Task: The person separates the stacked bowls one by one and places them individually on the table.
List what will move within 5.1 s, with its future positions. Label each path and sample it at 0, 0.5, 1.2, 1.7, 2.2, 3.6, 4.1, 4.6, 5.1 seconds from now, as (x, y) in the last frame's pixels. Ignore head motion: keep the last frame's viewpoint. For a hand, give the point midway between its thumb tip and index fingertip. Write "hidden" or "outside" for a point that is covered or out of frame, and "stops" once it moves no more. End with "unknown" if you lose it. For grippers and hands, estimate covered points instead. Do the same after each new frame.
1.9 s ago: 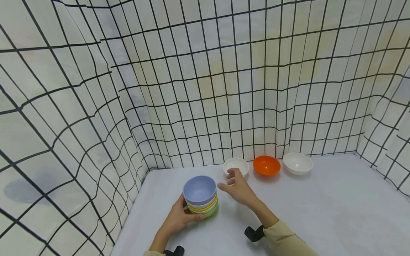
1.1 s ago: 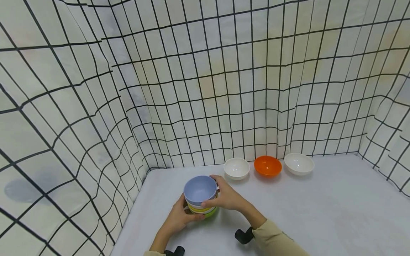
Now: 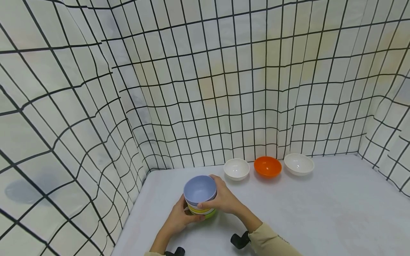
blue bowl: (201, 191) (201, 188) (207, 184) (215, 183) (229, 185) (287, 188) (301, 185) (308, 187) (312, 187)
right hand: (196, 188) (196, 186) (202, 183) (210, 183) (223, 185) (280, 188) (296, 185) (303, 186) (307, 187)

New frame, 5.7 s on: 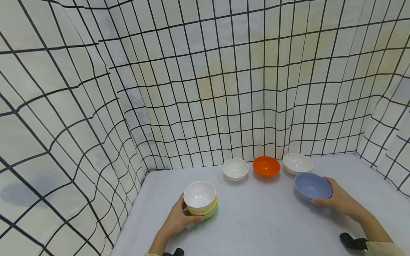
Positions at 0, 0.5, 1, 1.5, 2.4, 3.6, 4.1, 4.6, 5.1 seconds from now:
right hand: (309, 187) (310, 186) (310, 184) (304, 176) (243, 192) (199, 193) (196, 192) stops

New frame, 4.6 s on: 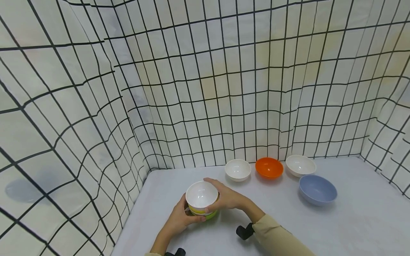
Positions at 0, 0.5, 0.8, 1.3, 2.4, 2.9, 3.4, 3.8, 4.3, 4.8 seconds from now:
wide white bowl: (202, 195) (202, 195) (202, 195) (202, 192) (221, 185) (238, 188) (256, 193) (266, 193) (273, 194) (275, 193)
right hand: (196, 192) (196, 192) (197, 192) (197, 190) (215, 184) (231, 187) (248, 190) (259, 191) (266, 190) (268, 190)

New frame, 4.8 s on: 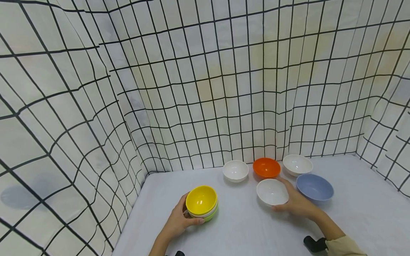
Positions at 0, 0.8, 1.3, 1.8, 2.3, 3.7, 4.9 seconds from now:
right hand: (266, 190) (267, 190) (269, 190) (266, 186) (256, 187) (200, 198) (195, 199)

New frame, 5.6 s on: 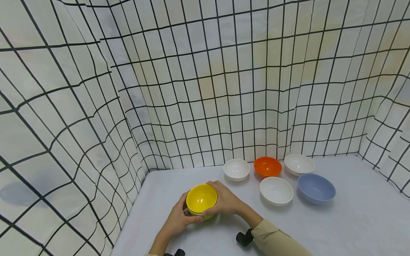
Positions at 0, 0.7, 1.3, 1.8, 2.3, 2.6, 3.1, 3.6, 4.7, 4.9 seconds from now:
yellow bowl: (202, 199) (202, 199) (202, 198) (206, 189) (216, 182) (221, 181) (229, 184) (233, 190) (238, 194) (238, 194)
right hand: (196, 197) (196, 195) (196, 195) (199, 188) (210, 181) (214, 180) (222, 183) (226, 189) (233, 193) (232, 194)

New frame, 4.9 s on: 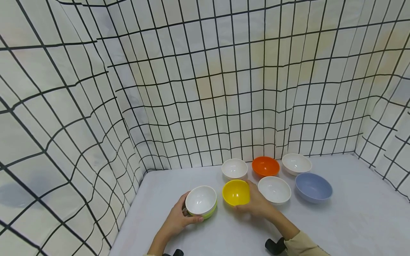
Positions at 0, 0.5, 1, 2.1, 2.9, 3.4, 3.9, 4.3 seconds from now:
small white bowl: (201, 201) (201, 201) (201, 201) (200, 200) (200, 200) (201, 197) (203, 191) (207, 190)
green bowl: (208, 215) (208, 215) (208, 215) (208, 215) (208, 215) (208, 215) (199, 209) (197, 205)
right hand: (231, 193) (231, 192) (228, 189) (198, 197) (196, 198) (197, 195) (200, 190) (203, 190)

